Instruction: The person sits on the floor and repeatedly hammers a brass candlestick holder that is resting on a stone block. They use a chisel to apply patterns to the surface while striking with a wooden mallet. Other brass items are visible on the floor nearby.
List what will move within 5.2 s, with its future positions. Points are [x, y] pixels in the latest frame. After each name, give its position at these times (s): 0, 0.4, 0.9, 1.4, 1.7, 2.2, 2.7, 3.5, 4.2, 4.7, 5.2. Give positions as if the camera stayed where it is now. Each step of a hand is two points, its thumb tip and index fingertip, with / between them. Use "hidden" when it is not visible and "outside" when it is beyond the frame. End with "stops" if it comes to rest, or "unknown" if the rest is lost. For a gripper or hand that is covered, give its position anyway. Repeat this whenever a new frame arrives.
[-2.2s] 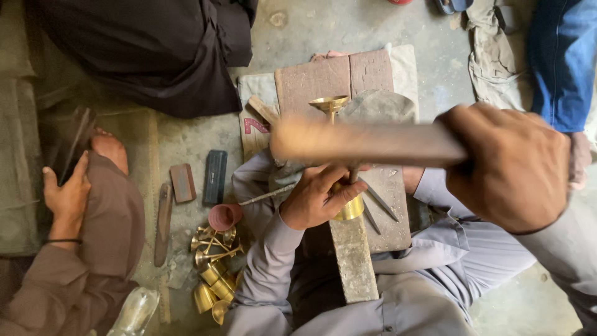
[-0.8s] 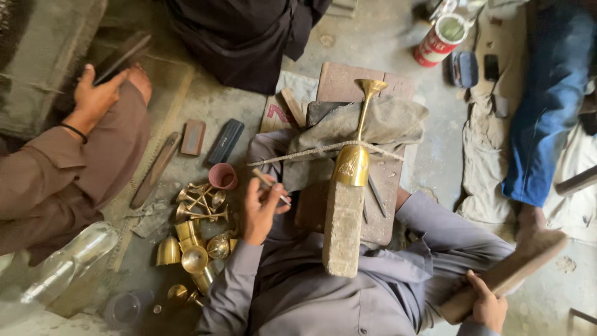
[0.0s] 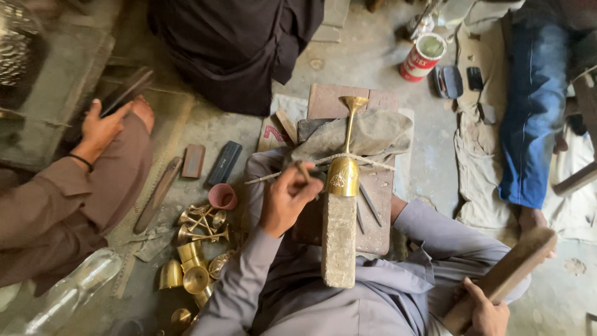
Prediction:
wooden mallet stick: [501, 279] [543, 222] [417, 99] [412, 100] [415, 64] [416, 97] [398, 112] [388, 125] [423, 163] [434, 112] [387, 124]
small metal chisel: [307, 177] [338, 169] [336, 166] [338, 165] [337, 165] [338, 165] [338, 168] hidden hidden [349, 144] [349, 147]
left hand: [317, 187]/[311, 168] [349, 173]/[344, 162] [348, 170]/[340, 159] [348, 172]/[343, 162] [346, 170]/[341, 160] [347, 171]/[341, 159] [349, 174]/[344, 163] [349, 175]/[344, 166] [336, 150]/[326, 135] [358, 153]/[353, 141] [357, 155]/[353, 143]
right hand: [467, 279]/[470, 280] [499, 244]/[537, 228] [428, 140]/[422, 95] [429, 120]/[422, 75] [410, 111]/[392, 80] [423, 125]/[413, 84] [426, 119]/[411, 90] [433, 115]/[397, 85] [459, 164]/[466, 132] [435, 135]/[436, 118] [428, 123]/[423, 103]

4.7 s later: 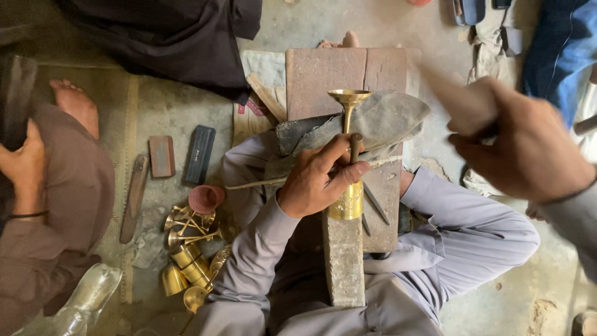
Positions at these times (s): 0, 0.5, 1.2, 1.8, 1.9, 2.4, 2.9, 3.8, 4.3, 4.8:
wooden mallet stick: [464, 103] [403, 120] [403, 92] [388, 130] [455, 82] [455, 78] [409, 93] [366, 141] [426, 101] [437, 70]
small metal chisel: [354, 152] [354, 154] [355, 152] [352, 162] [355, 157] [354, 159] [348, 160] [345, 168] stops
left hand: [367, 166]/[360, 147] [365, 166]/[358, 148] [362, 169]/[358, 150] [366, 171]/[354, 162] [364, 173]/[355, 157] [361, 177]/[356, 159] [356, 178]/[355, 154] [355, 180]/[348, 165] stops
right hand: [462, 134]/[465, 111] [459, 124]/[455, 96] [423, 123]/[431, 103] [448, 126]/[439, 103] [440, 130]/[440, 118] [434, 133]/[435, 117] [420, 133]/[418, 100] [430, 131]/[423, 114] [438, 143]/[438, 115] [441, 140]/[432, 99]

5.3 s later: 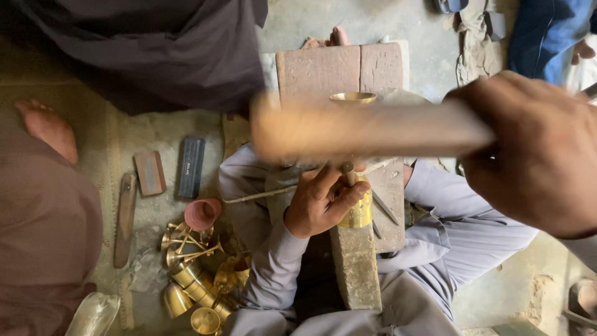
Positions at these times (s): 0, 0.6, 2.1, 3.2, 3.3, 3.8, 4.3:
wooden mallet stick: [396, 129] [396, 115] [511, 184] [447, 230] [441, 213] [439, 152] [414, 158]
small metal chisel: [351, 176] [347, 177] [242, 209] [324, 178] [349, 156] [375, 152] [373, 158]
left hand: [363, 188]/[359, 170] [360, 186]/[355, 170] [253, 208]/[243, 200] [339, 183]/[328, 164] [364, 170]/[355, 149] [369, 176]/[378, 143] [369, 179]/[379, 149]
right hand: [452, 142]/[455, 111] [447, 144]/[453, 110] [476, 224]/[483, 222] [428, 229]/[430, 229] [422, 223]/[428, 227] [430, 187]/[444, 167] [431, 187]/[444, 165]

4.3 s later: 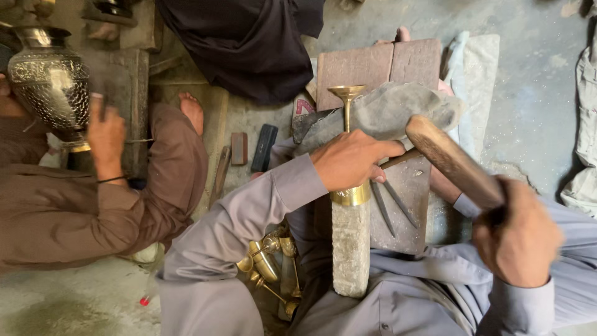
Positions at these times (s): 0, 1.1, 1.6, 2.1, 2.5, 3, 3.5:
wooden mallet stick: [464, 171] [491, 168] [461, 151] [460, 146] [444, 155] [455, 142] [452, 145]
small metal chisel: [394, 161] [390, 154] [388, 153] stops
left hand: [386, 180]/[403, 153] [384, 175]/[391, 144] [381, 174]/[389, 144] [381, 175]/[388, 143] [380, 177]/[385, 150] [384, 170]/[384, 143] [384, 173]/[382, 146]
right hand: [487, 209]/[503, 183] [486, 208]/[505, 186] [472, 191]/[488, 161] [467, 181]/[480, 154] [473, 184]/[480, 158] [488, 169]/[492, 133] [487, 169]/[486, 138]

